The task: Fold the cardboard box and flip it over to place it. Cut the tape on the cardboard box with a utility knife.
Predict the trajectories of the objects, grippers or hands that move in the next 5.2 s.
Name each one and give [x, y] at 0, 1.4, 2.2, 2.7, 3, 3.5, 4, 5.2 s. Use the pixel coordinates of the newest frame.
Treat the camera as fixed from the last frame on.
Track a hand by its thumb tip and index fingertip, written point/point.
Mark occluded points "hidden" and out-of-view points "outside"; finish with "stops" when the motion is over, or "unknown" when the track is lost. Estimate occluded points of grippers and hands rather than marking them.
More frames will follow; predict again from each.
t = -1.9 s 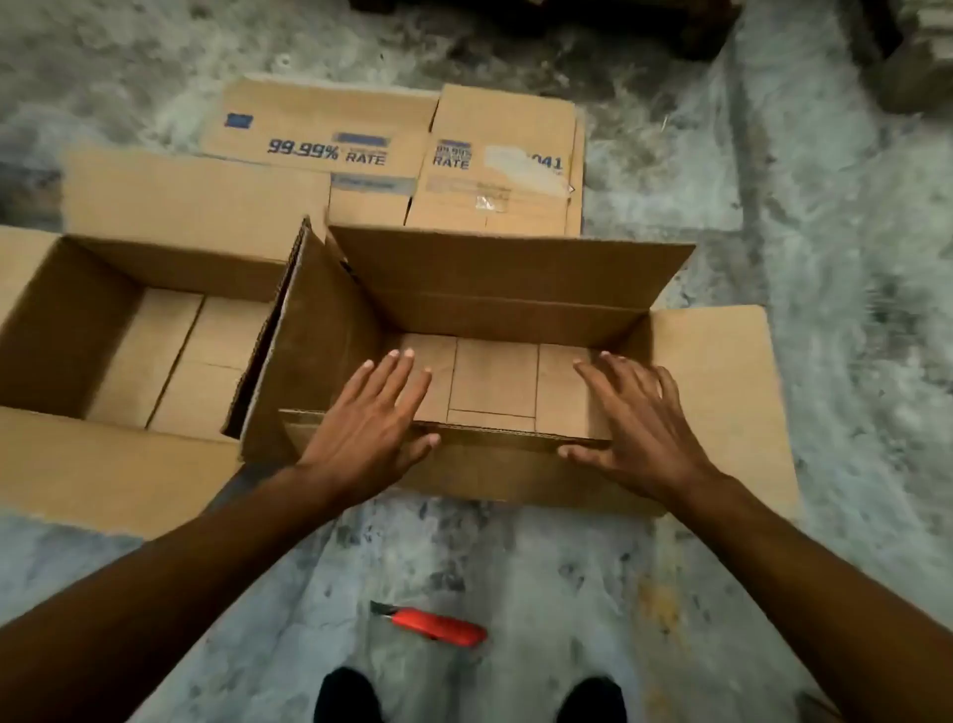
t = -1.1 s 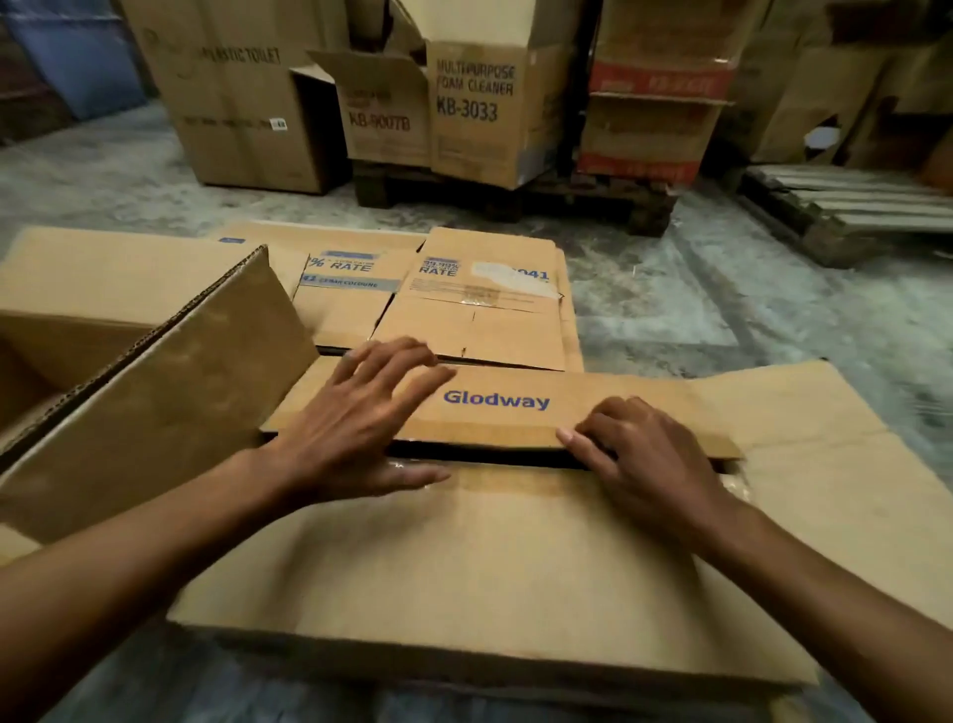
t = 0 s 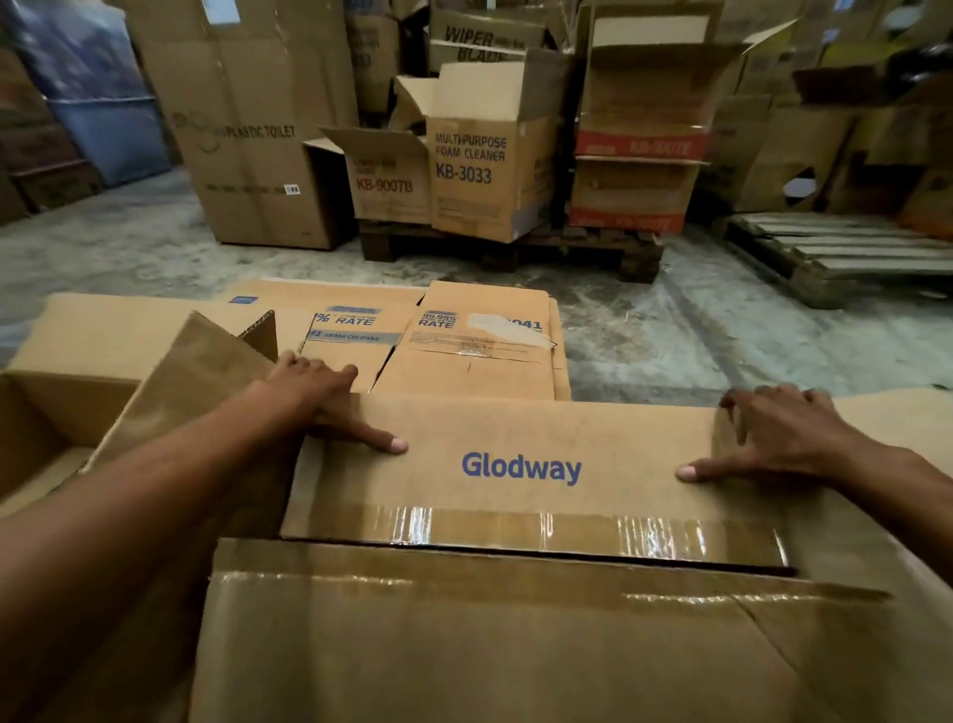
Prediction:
KB-2056 cardboard box with pink stripe: [536, 552] [633, 574] [594, 682] [573, 665] [573, 662] [535, 690] [509, 665] outside
red utility knife: outside outside outside outside outside outside [586, 711] [457, 536]
left hand: [403, 450]/[353, 381] [358, 650]/[280, 591] [299, 654]/[305, 671] [346, 670]/[305, 649] [347, 658]/[315, 636] [343, 693]/[341, 646] [346, 667]/[350, 623] [292, 697]/[328, 662]
right hand: [683, 473]/[714, 416] outside [942, 688]/[933, 697] [878, 716]/outside outside outside [546, 701]/outside [401, 505]/[436, 552]

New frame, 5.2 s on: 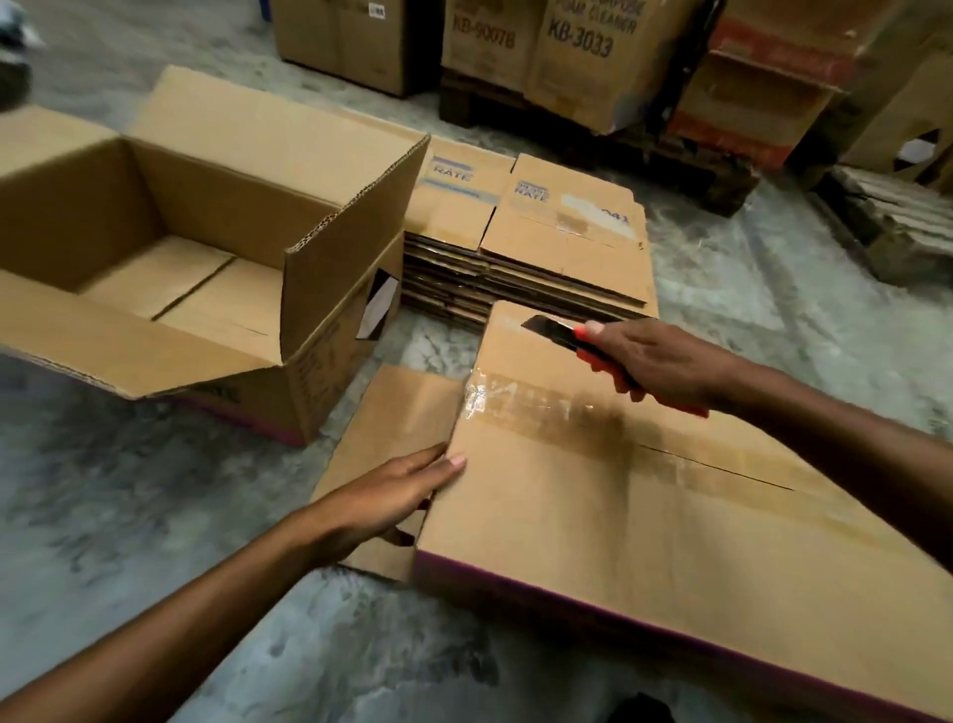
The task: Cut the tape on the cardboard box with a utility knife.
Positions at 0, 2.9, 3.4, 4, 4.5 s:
KB-2056 cardboard box with pink stripe: [670, 514] [602, 457] [634, 465] [647, 482] [646, 499]
red utility knife: [610, 362] [473, 290] [557, 336] [541, 379] [529, 393]
left hand: [463, 446]/[470, 437] [472, 468]/[458, 469] [491, 447]/[468, 421] [494, 460]/[470, 432] [495, 460]/[470, 432]
right hand: [581, 322]/[586, 372] [478, 315]/[503, 278] [554, 346]/[561, 353] [528, 378]/[529, 372] [532, 384]/[532, 383]

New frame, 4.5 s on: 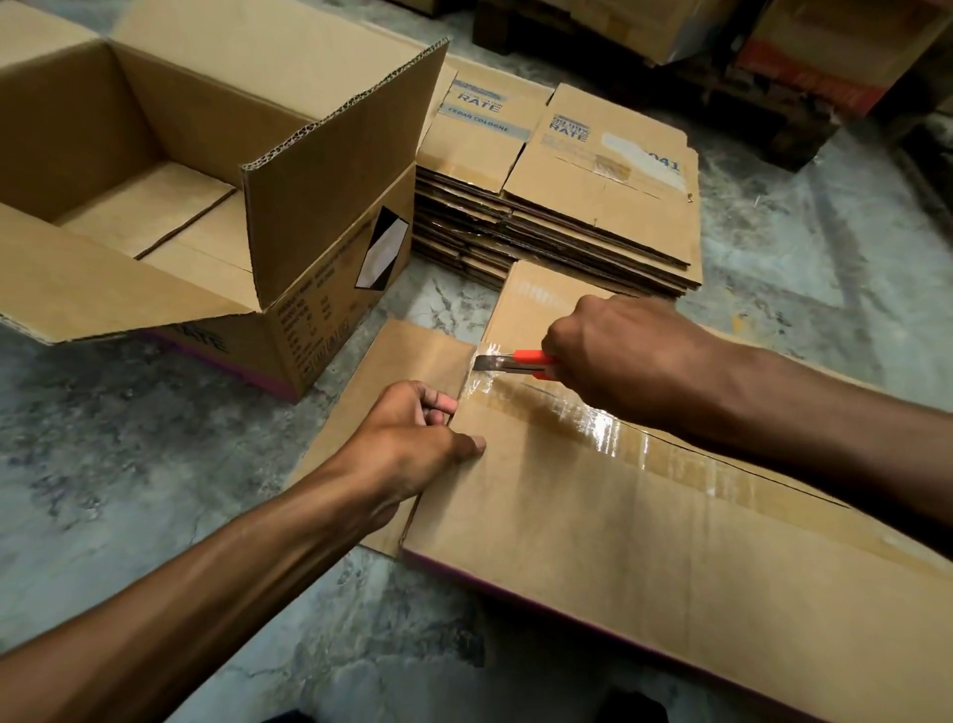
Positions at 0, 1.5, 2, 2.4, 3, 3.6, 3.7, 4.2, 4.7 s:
KB-2056 cardboard box with pink stripe: [670, 499] [675, 477] [651, 460] [654, 463] [668, 467] [677, 476] [689, 476] [722, 488] [715, 481]
red utility knife: [539, 364] [684, 416] [846, 487] [862, 492] outside outside outside outside outside
left hand: [494, 438]/[468, 404] [494, 377]/[515, 321] [591, 386]/[587, 332] [719, 457]/[688, 371] [800, 456]/[793, 401] [834, 495]/[808, 419] [839, 499]/[809, 419] [901, 449]/[869, 405] [932, 469]/[863, 394]
right hand: [544, 353]/[545, 352] [716, 411]/[700, 402] [898, 485]/[865, 472] [900, 485]/[878, 477] outside outside outside outside outside

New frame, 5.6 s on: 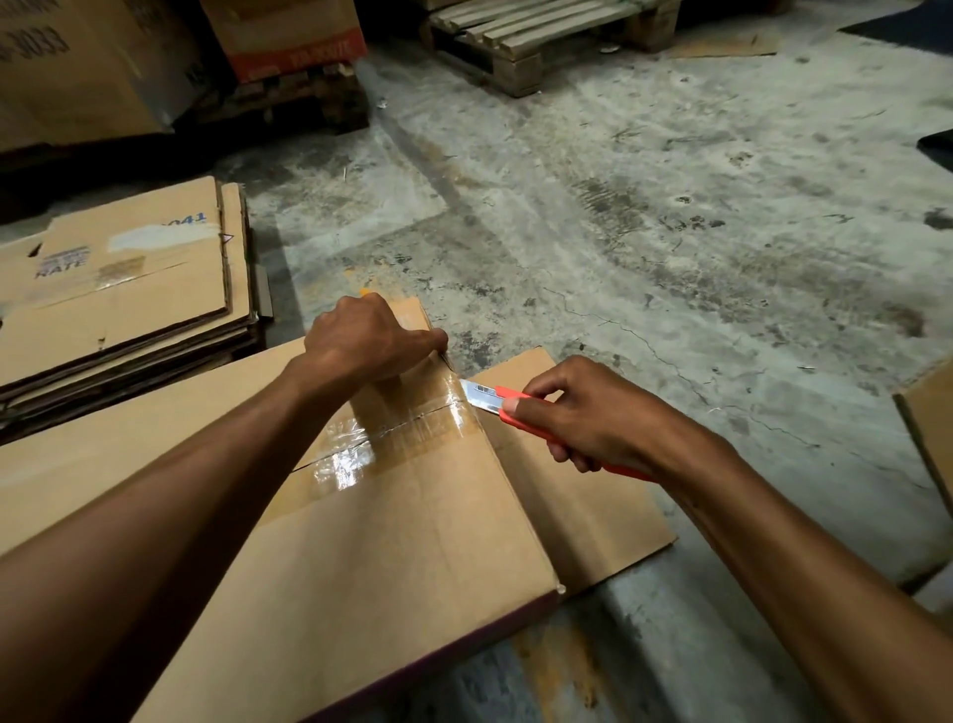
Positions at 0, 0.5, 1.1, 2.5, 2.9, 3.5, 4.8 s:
KB-2056 cardboard box with pink stripe: [313, 514] [302, 519] [264, 528] [270, 549] [224, 563] [170, 572] [126, 610]
red utility knife: [536, 417] [551, 445] [570, 444] [501, 374] [595, 412] [450, 412] hidden
left hand: [449, 333]/[389, 349] [444, 319]/[386, 345] [450, 327]/[384, 338] [449, 326]/[382, 339] [388, 351]/[359, 370] [202, 515]/[181, 443] outside
right hand: [500, 393]/[510, 426] [500, 447]/[550, 477] [528, 446]/[568, 460] [500, 356]/[502, 358] [552, 396]/[562, 418] [414, 396]/[432, 402] [109, 563]/[134, 540]

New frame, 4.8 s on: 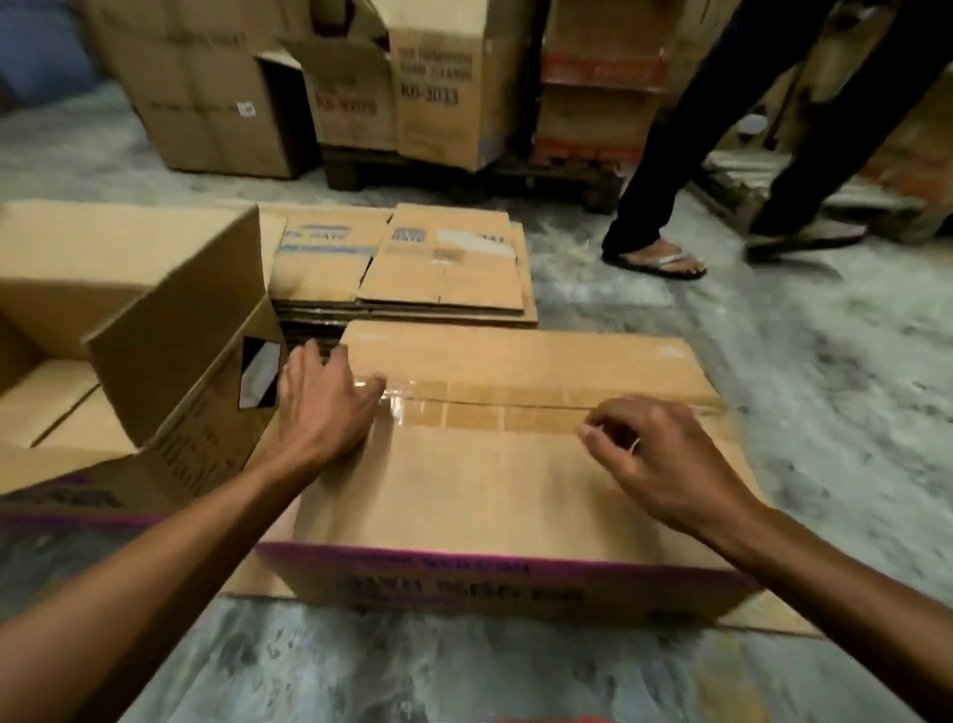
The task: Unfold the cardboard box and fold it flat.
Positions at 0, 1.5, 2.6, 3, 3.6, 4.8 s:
KB-2056 cardboard box with pink stripe: [514, 470] [579, 363] [598, 407] [580, 389] [573, 421] [587, 546]
left hand: [381, 376]/[344, 346] [487, 311]/[421, 269] [434, 274]/[421, 216] [258, 250]/[306, 262] [205, 403]/[252, 357] [402, 593]/[410, 620]
right hand: [575, 432]/[571, 428] [596, 408]/[577, 418] [794, 385]/[832, 302] [833, 372]/[821, 259] [916, 426]/[833, 400] [723, 709]/[662, 565]

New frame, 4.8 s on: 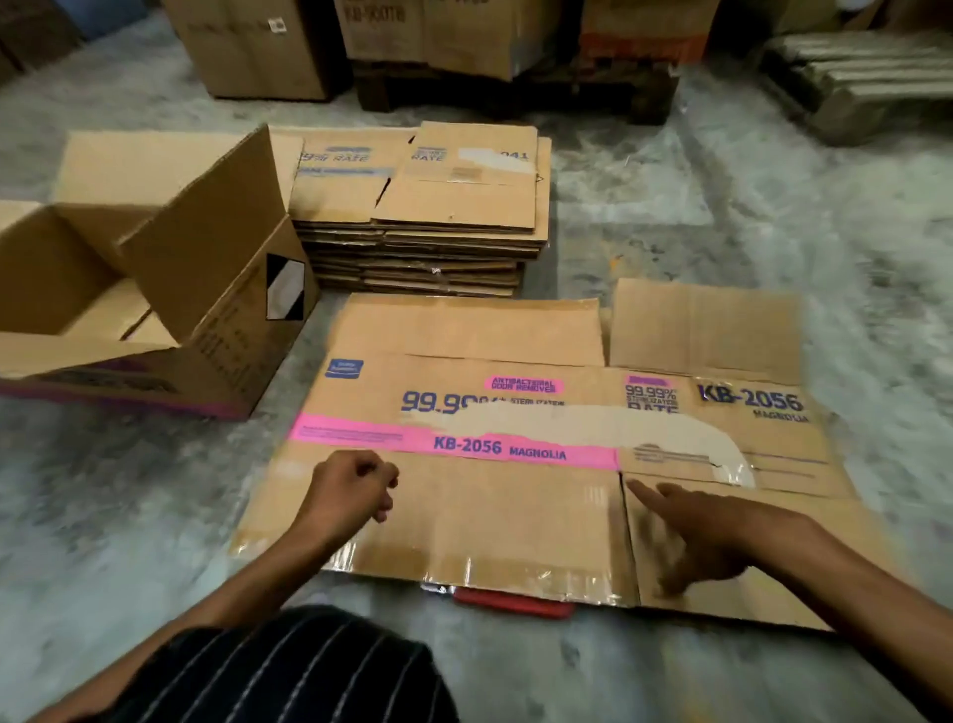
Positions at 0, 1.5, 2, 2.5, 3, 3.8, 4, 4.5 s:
KB-2056 cardboard box with pink stripe: [558, 447] [568, 439] [537, 437] [543, 434] [585, 330] outside outside [409, 107]
left hand: [386, 470]/[391, 490] [594, 436]/[585, 395] [513, 502]/[516, 448] [574, 562]/[567, 489] [518, 399]/[547, 309] outside outside [358, 122]/[367, 111]
right hand: [656, 582]/[628, 468] [662, 441]/[681, 407] [679, 554]/[661, 490] [715, 572]/[662, 490] [833, 343]/[788, 366] outside outside [484, 113]/[480, 109]

